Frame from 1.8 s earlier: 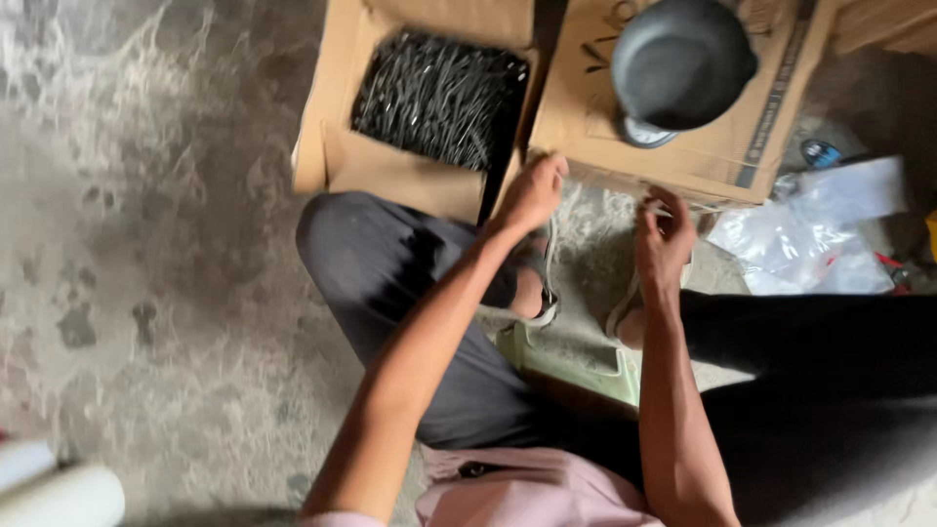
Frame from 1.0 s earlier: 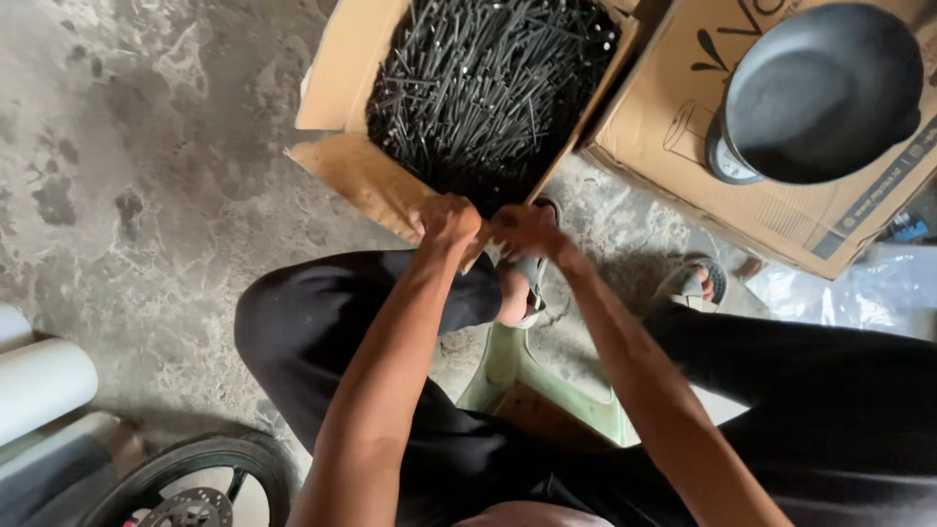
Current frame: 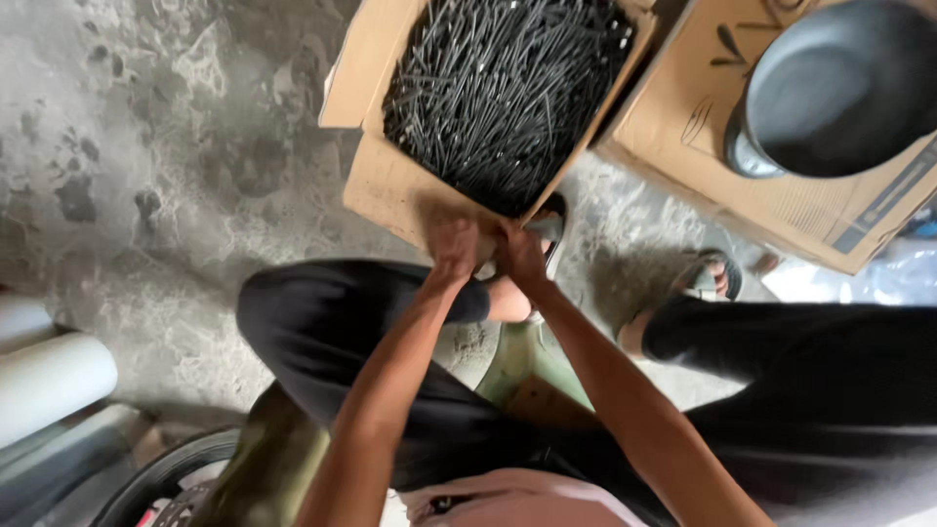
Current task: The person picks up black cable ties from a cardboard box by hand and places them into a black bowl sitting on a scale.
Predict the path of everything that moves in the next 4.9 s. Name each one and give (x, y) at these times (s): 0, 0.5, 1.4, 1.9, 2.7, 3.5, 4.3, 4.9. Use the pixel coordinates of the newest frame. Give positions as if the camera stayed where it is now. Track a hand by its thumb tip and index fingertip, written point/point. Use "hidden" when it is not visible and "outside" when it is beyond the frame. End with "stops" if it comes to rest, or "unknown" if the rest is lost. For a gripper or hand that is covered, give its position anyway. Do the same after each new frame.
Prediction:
bunch of black nails: hidden hidden hidden hidden (630, 111) (842, 86) (811, 100) (811, 100)
left hand: (472, 249)/(474, 235) (507, 154)/(503, 116) (547, 88)/(546, 87) (546, 107)/(543, 104) (565, 105)/(570, 105) (563, 74)/(552, 61) (551, 87)/(543, 80) (576, 114)/(579, 117)
right hand: (494, 233)/(495, 223) (546, 171)/(554, 153) (571, 109)/(577, 109) (557, 97)/(560, 102) (616, 101)/(619, 105) (832, 99)/(841, 89) (587, 141)/(588, 130) (577, 100)/(582, 96)

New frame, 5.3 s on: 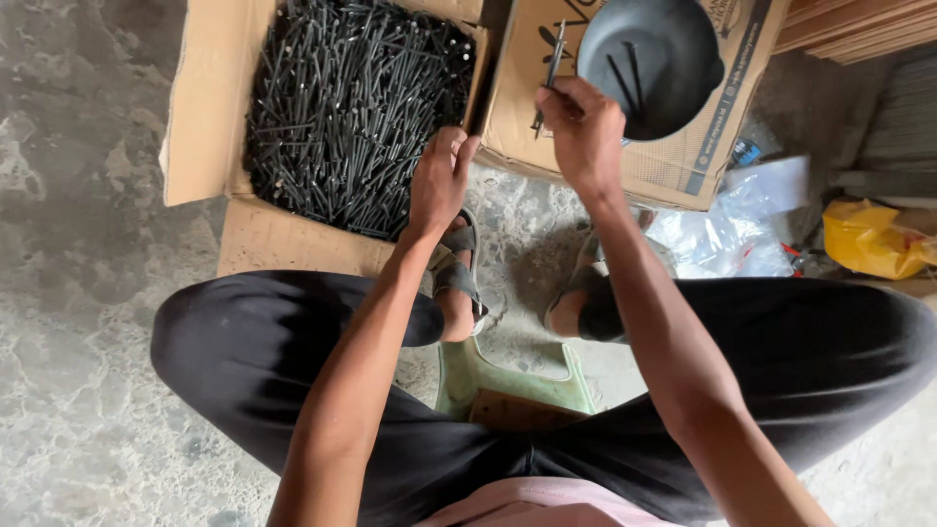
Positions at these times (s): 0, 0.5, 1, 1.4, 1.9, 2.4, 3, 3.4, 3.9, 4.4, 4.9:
few black nails: (550, 79) (639, 67) (617, 84) (617, 84) (617, 84) hidden hidden hidden hidden hidden hidden
left hand: (474, 141)/(465, 141) (495, 144)/(494, 152) (493, 150)/(495, 155) (524, 164)/(524, 163) (565, 156)/(567, 149) (556, 175)/(557, 168) (534, 193)/(535, 185) (478, 198)/(479, 190) (414, 162)/(406, 150) (398, 159)/(398, 164) (358, 162)/(362, 140)
right hand: (542, 94)/(540, 92) (633, 84)/(642, 73) (657, 72)/(663, 81) (597, 174)/(610, 148) (586, 170)/(607, 141) (584, 171)/(606, 145) (567, 199)/(581, 171) (497, 214)/(498, 191) (452, 199)/(445, 183) (443, 208)/(436, 194) (458, 198)/(458, 163)

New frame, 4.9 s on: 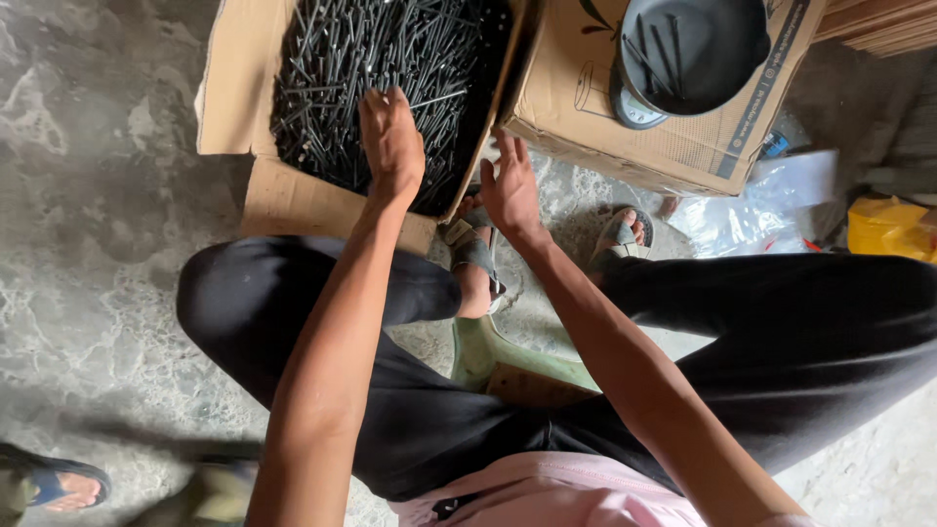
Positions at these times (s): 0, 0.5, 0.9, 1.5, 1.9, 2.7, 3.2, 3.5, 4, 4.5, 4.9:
few black nails: (425, 102) (464, 125) (533, 148) (564, 163) (594, 139) (588, 146) (596, 148) (593, 156) (616, 160) (575, 158) (570, 172)
left hand: (391, 121)/(397, 97) (461, 99)/(467, 105) (540, 134)/(533, 139) (575, 146)/(565, 156) (602, 151)/(589, 156) (592, 155)/(584, 154) (616, 149)/(595, 149) (610, 135)/(598, 94) (630, 133)/(632, 113) (598, 129)/(597, 127) (581, 133)/(580, 146)
right hand: (491, 161)/(493, 125) (475, 150)/(473, 144) (547, 160)/(541, 160) (630, 144)/(648, 118) (629, 145)/(648, 115) (629, 155)/(649, 118) (586, 177)/(585, 161) (594, 173)/(592, 162) (611, 160)/(608, 147) (662, 60)/(706, 29) (649, 57)/(683, 39)

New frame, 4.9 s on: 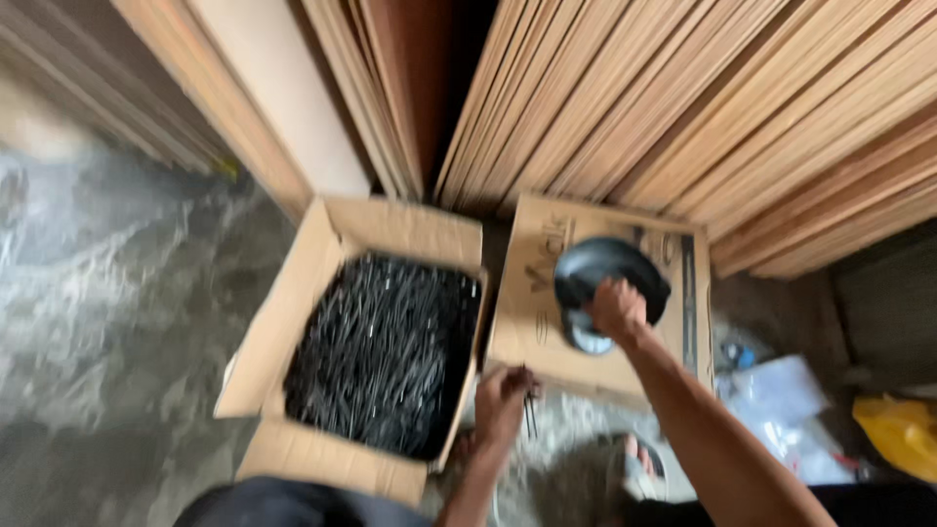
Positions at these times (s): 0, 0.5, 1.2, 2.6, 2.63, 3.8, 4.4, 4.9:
bunch of black nails: (584, 301) (584, 301) (584, 301) (583, 284) (583, 286) (588, 282) (595, 276) (566, 412)
few black nails: (529, 403) (525, 400) (546, 385) (542, 398) (541, 400) (535, 397) (530, 396) (554, 412)
left hand: (530, 369)/(532, 380) (529, 373)/(528, 369) (541, 361)/(539, 357) (542, 386)/(542, 392) (541, 386)/(541, 392) (534, 381)/(535, 390) (529, 379)/(536, 389) (560, 398)/(564, 404)
right hand: (584, 307)/(605, 293) (586, 303)/(604, 297) (583, 369)/(581, 373) (580, 306)/(598, 302) (580, 306)/(598, 302) (583, 308)/(602, 304) (592, 285)/(614, 290) (562, 431)/(569, 424)

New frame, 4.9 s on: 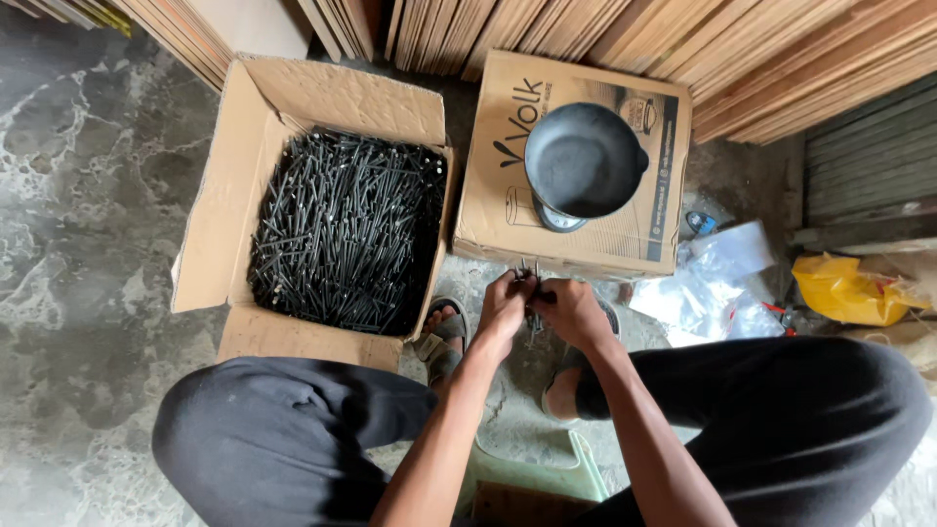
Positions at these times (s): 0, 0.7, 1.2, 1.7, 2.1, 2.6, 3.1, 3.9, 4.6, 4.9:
bunch of black nails: (536, 297) (505, 293) (505, 295) (513, 293) (517, 292) (517, 287) (521, 260) (574, 164) (564, 169) (564, 169)
left hand: (531, 277)/(534, 282) (497, 274)/(502, 281) (508, 271)/(513, 280) (520, 269)/(520, 275) (526, 270)/(526, 276) (515, 274)/(511, 275) (540, 249)/(538, 240) (455, 259)/(460, 262) (405, 239)/(398, 238) (398, 269)/(396, 259)
right hand: (532, 307)/(539, 300) (565, 258)/(569, 229) (553, 255)/(561, 224) (555, 261)/(564, 226) (553, 253)/(562, 226) (547, 267)/(541, 260) (528, 278)/(525, 275) (582, 179)/(600, 172) (403, 240)/(413, 259) (401, 233)/(417, 239)

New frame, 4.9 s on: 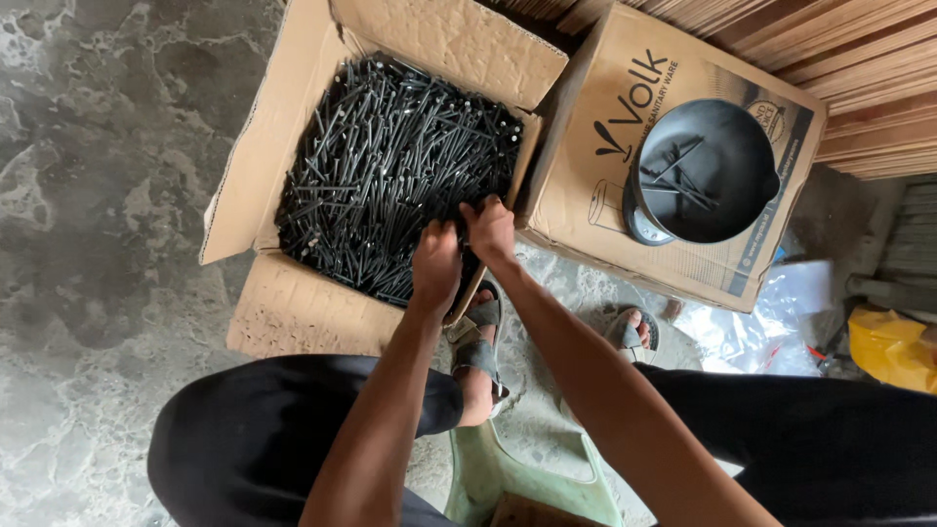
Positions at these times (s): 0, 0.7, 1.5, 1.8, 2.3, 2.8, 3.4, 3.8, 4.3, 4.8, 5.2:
pair of black nails: hidden hidden hidden hidden hidden hidden (485, 224) (508, 258) (577, 300) (574, 304) (547, 299)
left hand: (453, 244)/(453, 232) (441, 246)/(439, 242) (529, 255)/(541, 219) (463, 251)/(455, 232) (454, 229)/(444, 220) (437, 232)/(433, 240) (467, 248)/(469, 243) (507, 281)/(505, 277) (531, 319)/(530, 308) (460, 323)/(458, 331) (499, 316)/(477, 312)
right hand: (464, 204)/(479, 212) (475, 229)/(474, 222) (619, 271)/(608, 272) (710, 196)/(715, 196) (647, 240)/(650, 233) (479, 270)/(477, 262) (476, 242)/(471, 244) (503, 255)/(501, 268) (564, 312)/(559, 306) (564, 317)/(557, 311) (540, 314)/(538, 312)

